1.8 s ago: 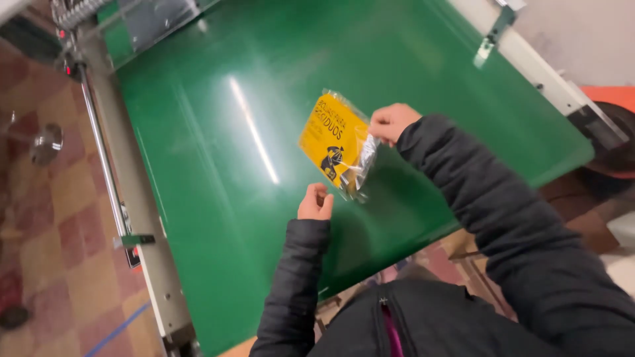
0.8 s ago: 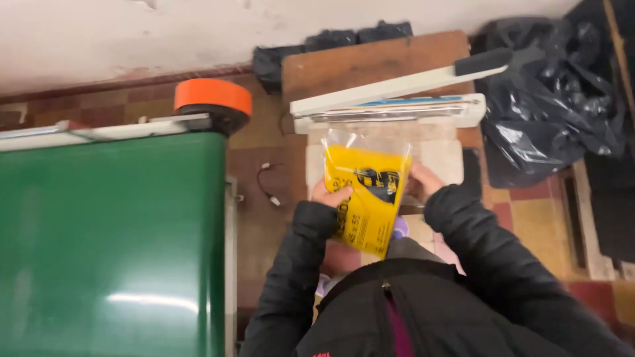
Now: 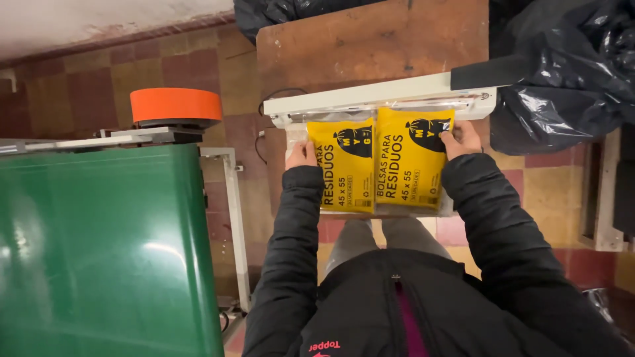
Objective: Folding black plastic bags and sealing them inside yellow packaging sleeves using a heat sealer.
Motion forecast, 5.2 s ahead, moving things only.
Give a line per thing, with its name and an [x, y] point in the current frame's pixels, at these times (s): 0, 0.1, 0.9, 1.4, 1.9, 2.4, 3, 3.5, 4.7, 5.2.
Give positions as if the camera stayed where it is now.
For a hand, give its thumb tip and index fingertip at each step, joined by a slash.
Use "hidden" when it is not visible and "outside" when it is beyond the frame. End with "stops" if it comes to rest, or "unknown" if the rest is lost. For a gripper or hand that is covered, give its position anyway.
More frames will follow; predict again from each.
yellow filled bag package: [342, 164] [344, 160] [337, 152] [339, 152] [336, 151] [338, 155] stops
white heat sealer arm with black handle: [397, 91] [397, 91] [397, 91] [397, 91] [383, 98] [381, 102] stops
left hand: [311, 142]/[309, 144] [312, 136]/[309, 142] [355, 153]/[348, 130] [376, 155]/[366, 122] [406, 175]/[404, 136] [394, 162]/[394, 136] [376, 155]/[358, 127] [378, 169]/[358, 139] [361, 181]/[349, 160] [342, 165]/[314, 144]
right hand: [444, 131]/[448, 121] [446, 130]/[450, 120] [416, 139]/[429, 107] [384, 155]/[388, 120] [410, 88]/[425, 77] [408, 94]/[421, 80] [413, 97]/[426, 83] [413, 96]/[426, 83] [411, 95]/[423, 86] [413, 97]/[424, 91]

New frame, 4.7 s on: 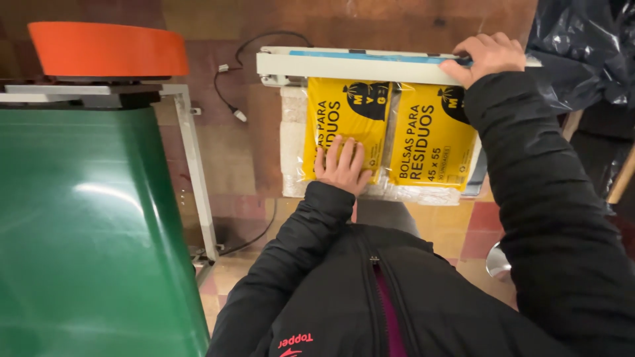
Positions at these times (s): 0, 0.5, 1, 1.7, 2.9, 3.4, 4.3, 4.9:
yellow filled bag package: [345, 129] [345, 129] [353, 130] [357, 123] outside outside outside hidden
yellow filled bag package: [433, 136] [433, 136] [433, 136] [437, 130] outside outside outside hidden
white heat sealer arm with black handle: [397, 69] [399, 69] [397, 55] [363, 11] stops
left hand: [369, 169]/[358, 144] [350, 150]/[318, 122] [351, 137]/[310, 115] [350, 126]/[333, 117] outside outside outside outside
right hand: [447, 67]/[462, 57] [448, 70]/[462, 62] [452, 64]/[464, 55] [454, 115]/[463, 103] outside outside outside [221, 252]/[224, 240]

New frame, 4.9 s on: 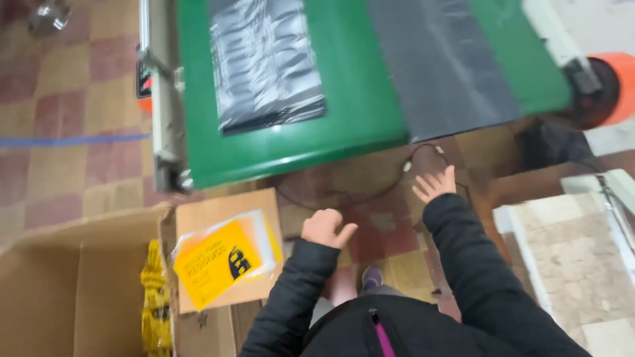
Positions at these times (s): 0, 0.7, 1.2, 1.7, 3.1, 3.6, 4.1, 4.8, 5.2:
stack of black plastic bags: [443, 64] [434, 51] [415, 54] [414, 57] [425, 64] [442, 84] [454, 77] [447, 67] [447, 67]
stack of black plastic bags: [266, 61] [266, 61] [266, 61] [266, 61] [266, 61] [266, 61] [266, 61] [270, 56] [300, 68]
left hand: [352, 224]/[334, 228] [418, 112]/[424, 106] [382, 51]/[374, 54] [376, 51]/[372, 54] [403, 107]/[400, 75] [414, 57]/[418, 79] [391, 39]/[377, 31] [301, 104]/[298, 88] [269, 98]/[266, 96]
right hand: [453, 166]/[433, 169] [469, 143]/[478, 134] [464, 42]/[478, 31] [432, 1]/outside [452, 63]/[468, 36] [451, 114]/[449, 113] [476, 80]/[490, 75] [327, 111]/[319, 104] [384, 91]/[392, 101]

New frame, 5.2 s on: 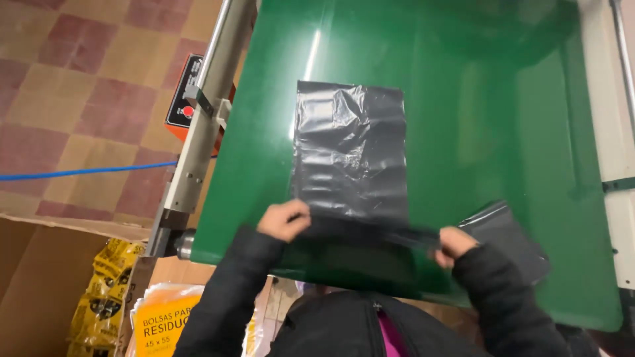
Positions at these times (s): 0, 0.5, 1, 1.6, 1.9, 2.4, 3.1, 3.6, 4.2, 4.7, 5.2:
stack of black plastic bags: [351, 169] [349, 157] [348, 170] [345, 176] [343, 187] [373, 218] [388, 216] [374, 220] [373, 240] [416, 255] [358, 256]
yellow printed packaging sleeve: [174, 325] [174, 325] [174, 325] [174, 325] [174, 325] [174, 325] [174, 325] [165, 338] [182, 277] [337, 188] [332, 189]
left hand: [309, 220]/[306, 214] [299, 158]/[295, 156] [300, 152]/[293, 153] [348, 165]/[347, 149] [323, 218]/[315, 177] [353, 237]/[357, 233] [373, 218]/[361, 211] [215, 328]/[199, 329] [219, 284]/[217, 284] [353, 216]/[345, 209] [354, 216]/[346, 209]
right hand: [431, 241]/[434, 257] [383, 102]/[392, 76] [395, 148]/[396, 139] [347, 174]/[350, 152] [363, 188]/[378, 158] [381, 268]/[367, 259] [388, 212]/[391, 176] [376, 219]/[387, 203] [388, 235]/[384, 224] [439, 251]/[429, 233] [375, 249]/[373, 234]

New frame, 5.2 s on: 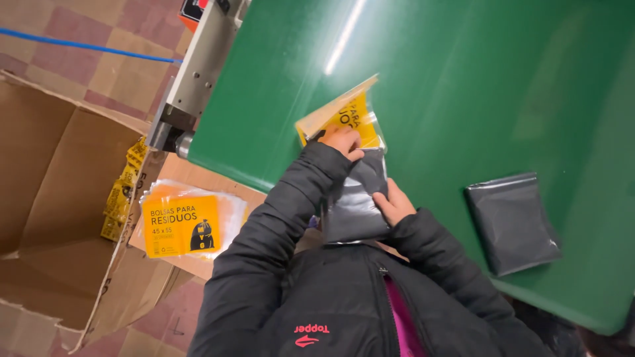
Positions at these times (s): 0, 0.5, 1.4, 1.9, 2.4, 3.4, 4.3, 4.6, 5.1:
stack of black plastic bags: [512, 223] [512, 223] [512, 223] hidden hidden [516, 212] [515, 245] [472, 232] [475, 217]
stack of black plastic bags: [357, 196] [349, 195] [352, 228] hidden hidden hidden hidden hidden hidden
yellow printed packaging sleeve: [342, 119] [329, 115] [339, 177] [319, 134] [299, 90] [317, 121] stops
yellow printed packaging sleeve: [182, 225] [182, 225] [182, 225] [182, 225] [185, 223] [446, 131] [455, 134] [466, 136] [472, 126]
left hand: [361, 154]/[354, 145] [307, 168]/[298, 166] [309, 225]/[305, 221] [216, 209]/[212, 210] [220, 218]/[213, 217] [453, 175]/[452, 172] [466, 178]/[465, 174] [476, 193]/[482, 176] [459, 188]/[459, 174]
right hand: [376, 192]/[379, 178] [382, 152]/[381, 152] [395, 221]/[397, 225] unknown

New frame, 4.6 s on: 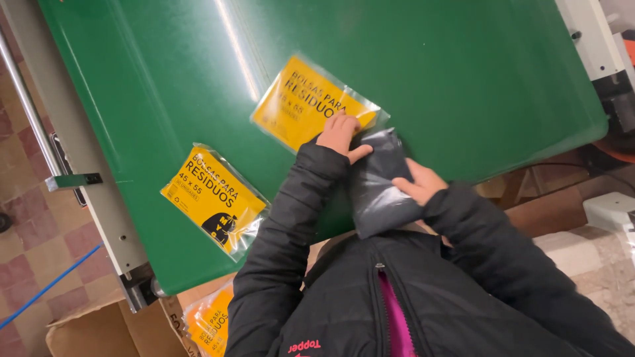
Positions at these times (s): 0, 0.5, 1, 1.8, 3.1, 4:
stack of black plastic bags: [382, 183] [357, 183] [364, 208] hidden hidden hidden
yellow printed packaging sleeve: [215, 200] [215, 200] [215, 200] [215, 200] [202, 241] hidden
yellow printed packaging sleeve: [316, 109] [309, 101] [337, 148] [165, 209] [168, 243] outside
left hand: [366, 144]/[357, 127] [338, 162]/[324, 154] [330, 205]/[328, 202] [159, 245]/[153, 246] [209, 225]/[170, 199] outside
right hand: [396, 179]/[394, 160] [373, 147]/[379, 138] [398, 172]/[406, 178] [235, 185]/[239, 187] [199, 248]/[205, 246] outside

